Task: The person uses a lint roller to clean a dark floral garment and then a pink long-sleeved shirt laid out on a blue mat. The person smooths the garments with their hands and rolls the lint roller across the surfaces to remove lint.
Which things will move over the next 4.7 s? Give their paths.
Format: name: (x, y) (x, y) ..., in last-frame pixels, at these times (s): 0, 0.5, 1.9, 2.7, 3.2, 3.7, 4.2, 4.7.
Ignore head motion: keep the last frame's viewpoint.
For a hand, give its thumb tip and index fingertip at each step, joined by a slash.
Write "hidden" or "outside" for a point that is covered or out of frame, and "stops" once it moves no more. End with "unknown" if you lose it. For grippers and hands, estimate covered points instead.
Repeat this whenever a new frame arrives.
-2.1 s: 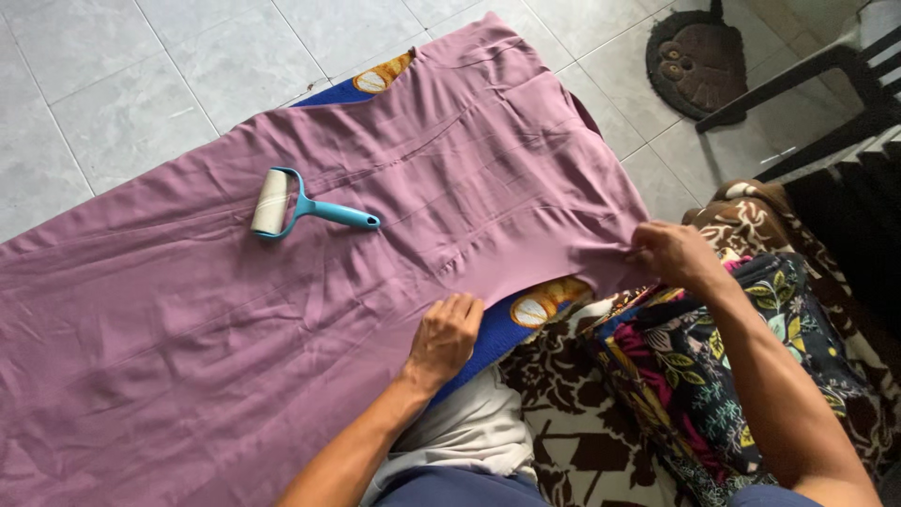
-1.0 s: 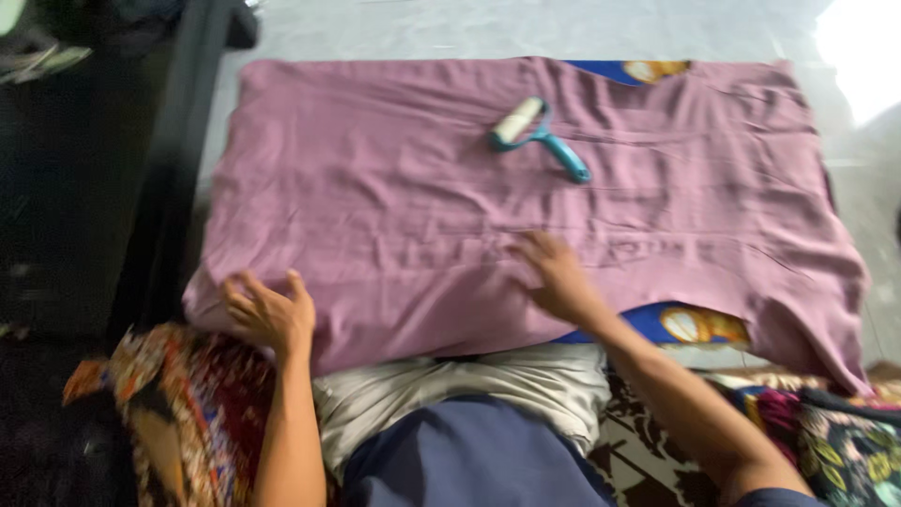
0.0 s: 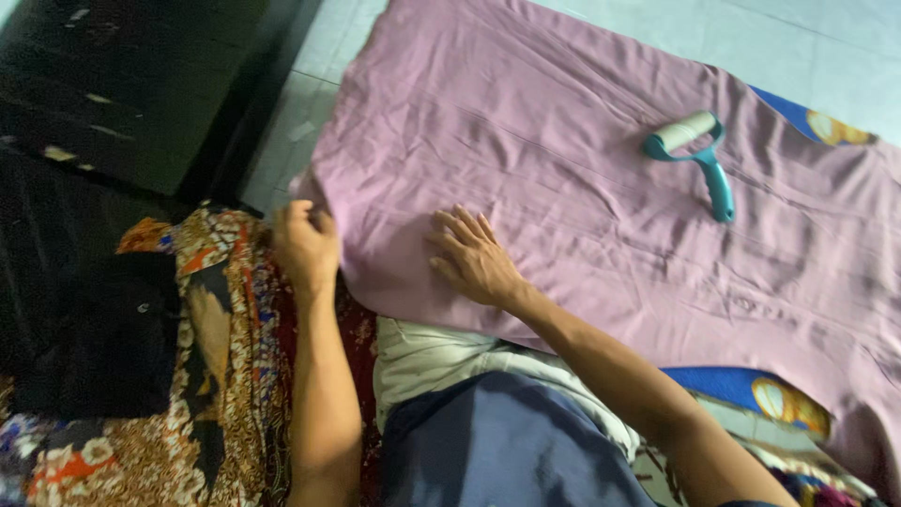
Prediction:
teal lint roller: (701, 155) (701, 155) (701, 155) (701, 155) (740, 139) (474, 241) (399, 212) (542, 272)
pink long-sleeved shirt: (605, 204) (614, 214) (653, 207) (653, 207) (653, 207) (619, 194) (619, 191) (608, 184)
left hand: (321, 213)/(303, 207) (337, 217)/(326, 223) (624, 221)/(630, 173) (599, 198)/(593, 155) (371, 195)/(339, 163) (312, 205)/(301, 192) (310, 204)/(309, 194) (316, 204)/(317, 188)
right hand: (432, 264)/(426, 235) (380, 263)/(374, 218) (661, 238)/(694, 208) (858, 243)/(888, 235) (737, 175)/(756, 166) (502, 257)/(498, 238) (412, 218)/(420, 212) (572, 287)/(571, 277)

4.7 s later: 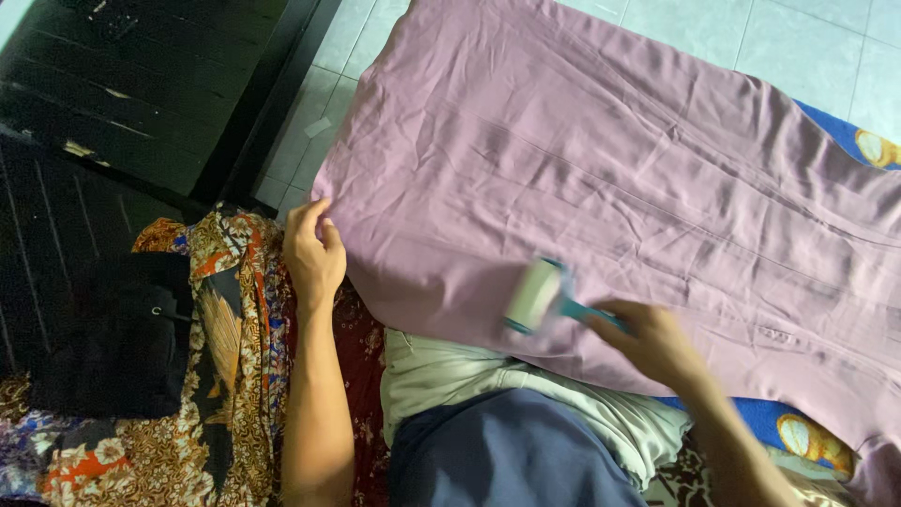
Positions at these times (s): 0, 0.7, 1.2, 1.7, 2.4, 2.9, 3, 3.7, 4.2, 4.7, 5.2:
teal lint roller: (560, 304) (449, 243) (513, 270) (374, 222) (516, 247) (392, 182) (441, 197) (401, 175) (500, 211) (462, 191) (444, 185)
left hand: (327, 220)/(328, 203) (273, 205)/(310, 189) (266, 211)/(313, 193) (270, 217)/(320, 195) (311, 199)/(335, 159) (330, 193)/(326, 147) (335, 192)/(331, 147) (332, 196)/(328, 151) (329, 195)/(330, 157) (333, 192)/(329, 153) (335, 187)/(329, 150)
right hand: (591, 322)/(589, 308) (461, 252)/(469, 256) (533, 285)/(535, 274) (376, 226)/(386, 222) (536, 260)/(539, 249) (404, 188)/(414, 182) (455, 205)/(461, 200) (414, 182)/(441, 165) (520, 223)/(552, 227) (480, 200)/(506, 193) (455, 192)/(491, 190)

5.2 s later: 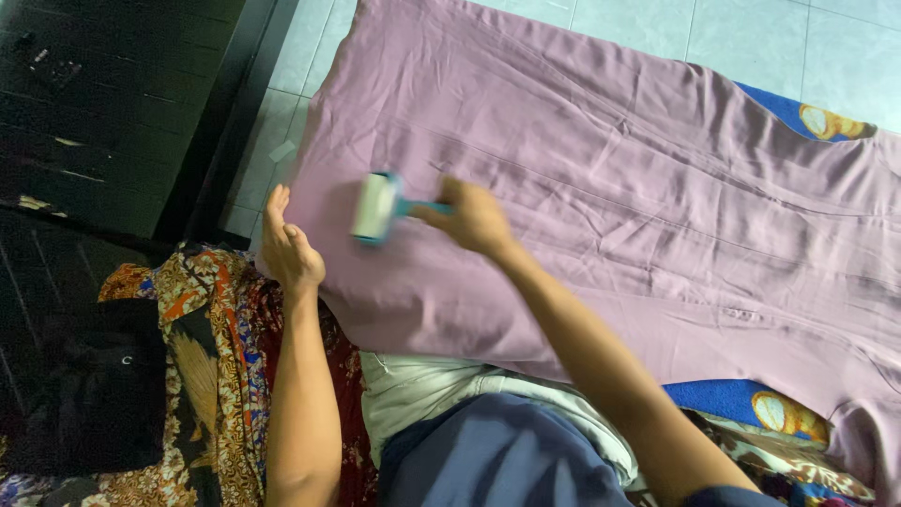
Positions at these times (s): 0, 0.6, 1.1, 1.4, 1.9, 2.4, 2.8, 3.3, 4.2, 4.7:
teal lint roller: (398, 208) (465, 217) (370, 201) (529, 235) (375, 194) (453, 219) (557, 217) (342, 147) (407, 155) (429, 162)
left hand: (285, 223)/(279, 184) (285, 222)/(281, 183) (291, 216)/(284, 182) (289, 219)/(286, 182) (289, 217)/(289, 181) (292, 219)/(292, 183) (290, 185)/(288, 171) (285, 177)/(296, 152) (291, 172)/(298, 147) (298, 173)/(301, 151)
right hand: (412, 213)/(447, 207) (491, 228)/(518, 224) (384, 207)/(414, 199) (559, 244)/(584, 243) (390, 202)/(419, 190) (478, 226)/(499, 222) (583, 230)/(598, 227) (359, 149)/(386, 145) (426, 159)/(453, 155) (451, 166)/(478, 165)

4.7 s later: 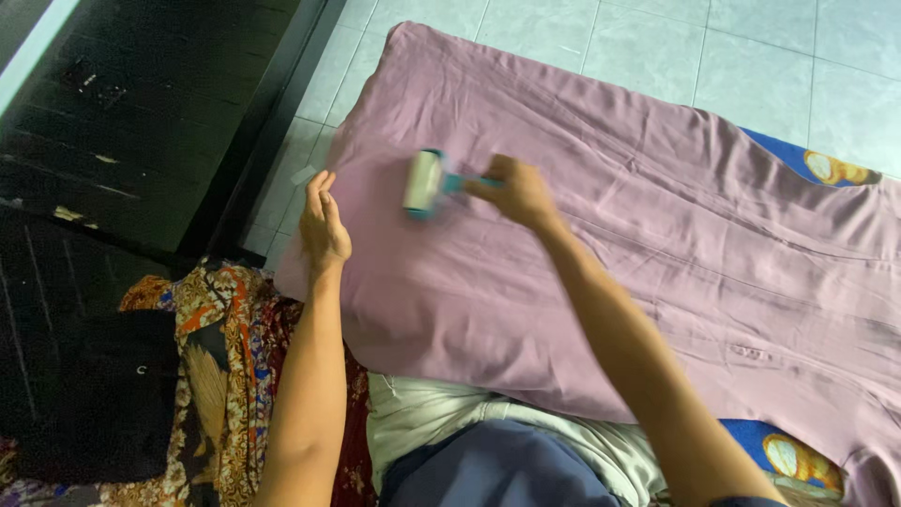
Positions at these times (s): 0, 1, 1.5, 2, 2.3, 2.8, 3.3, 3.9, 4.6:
teal lint roller: (445, 183) (384, 161) (580, 194) (462, 123) (388, 98) (563, 145) (420, 101) (539, 134) (401, 82)
left hand: (322, 191)/(325, 171) (322, 191)/(326, 173) (367, 159)/(339, 152) (389, 145)/(358, 121) (387, 144)/(349, 118) (389, 148)/(360, 117) (390, 141)/(358, 110) (394, 141)/(367, 115) (396, 135)/(357, 102)
right hand: (466, 188)/(492, 187) (400, 164)/(424, 159) (613, 194)/(623, 194) (487, 122)/(498, 125) (406, 99)/(426, 103) (592, 149)/(608, 149) (438, 102)/(460, 104) (563, 136)/(582, 133) (415, 84)/(441, 86)

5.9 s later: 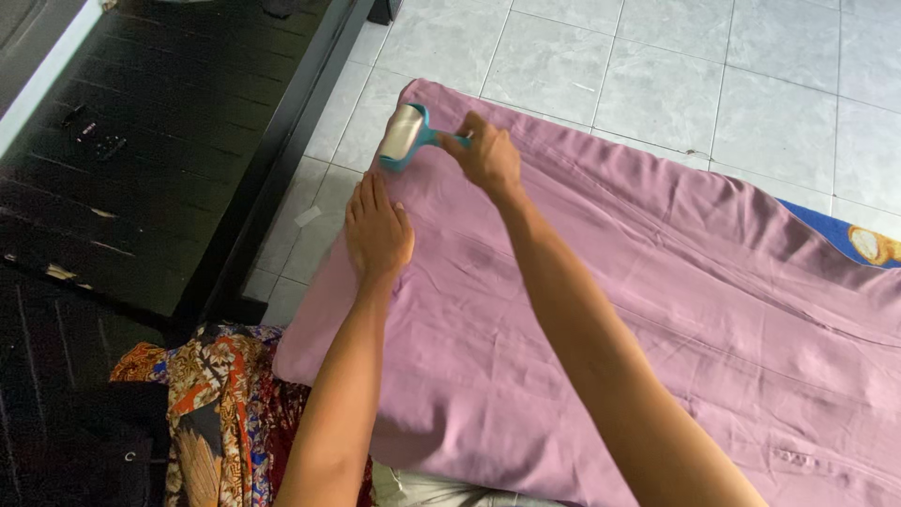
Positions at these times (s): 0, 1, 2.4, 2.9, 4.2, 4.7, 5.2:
teal lint roller: (424, 137) (427, 100) (530, 239) (566, 154) (588, 111) (543, 248) (508, 404)
left hand: (399, 203)/(373, 173) (408, 200)/(372, 170) (437, 256)/(428, 206) (440, 258)/(428, 207) (437, 298)/(435, 244) (436, 298)/(435, 244) (468, 276)/(472, 230)
right hand: (438, 139)/(466, 135) (438, 100)/(468, 102) (521, 254)/(514, 258) (562, 164)/(554, 167) (578, 117)/(567, 122) (537, 266)/(532, 264) (503, 433)/(495, 420)

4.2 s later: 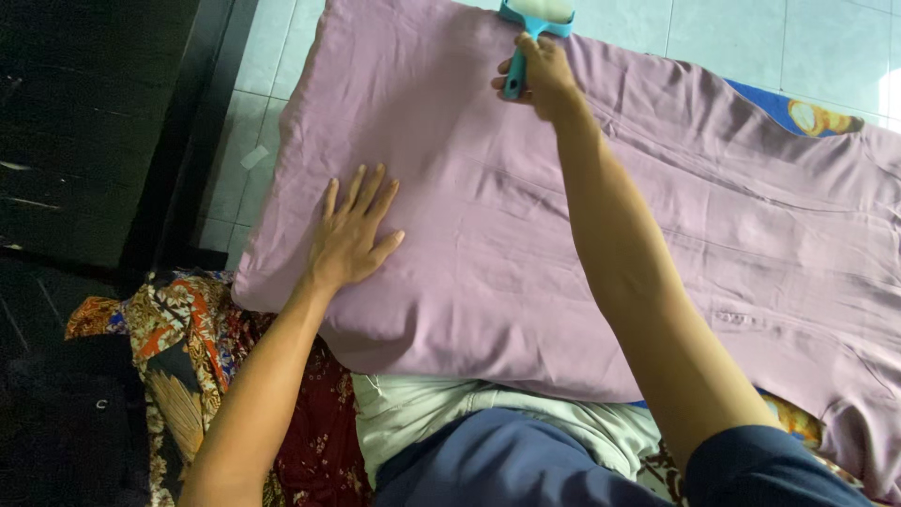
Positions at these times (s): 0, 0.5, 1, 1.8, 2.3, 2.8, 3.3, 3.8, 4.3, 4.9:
teal lint roller: (534, 28) (501, 174) (479, 324) (561, 37) (526, 255) (521, 301) (575, 58) (558, 159) (530, 368) (595, 109)
left hand: (400, 234)/(391, 179) (399, 234)/(391, 180) (429, 209)/(427, 161) (435, 210)/(433, 159) (431, 208)/(430, 158) (468, 214)/(471, 164) (471, 219)/(469, 166) (473, 219)/(472, 167) (472, 224)/(471, 169) (494, 226)/(499, 169)
right hand: (524, 35)/(514, 43) (497, 192)/(492, 192) (476, 350)/(468, 342) (559, 41)/(549, 53) (523, 280)/(520, 278) (518, 326)/(510, 314) (572, 60)/(563, 70) (551, 172)/(548, 169) (529, 393)/(517, 382) (587, 122)/(586, 125)

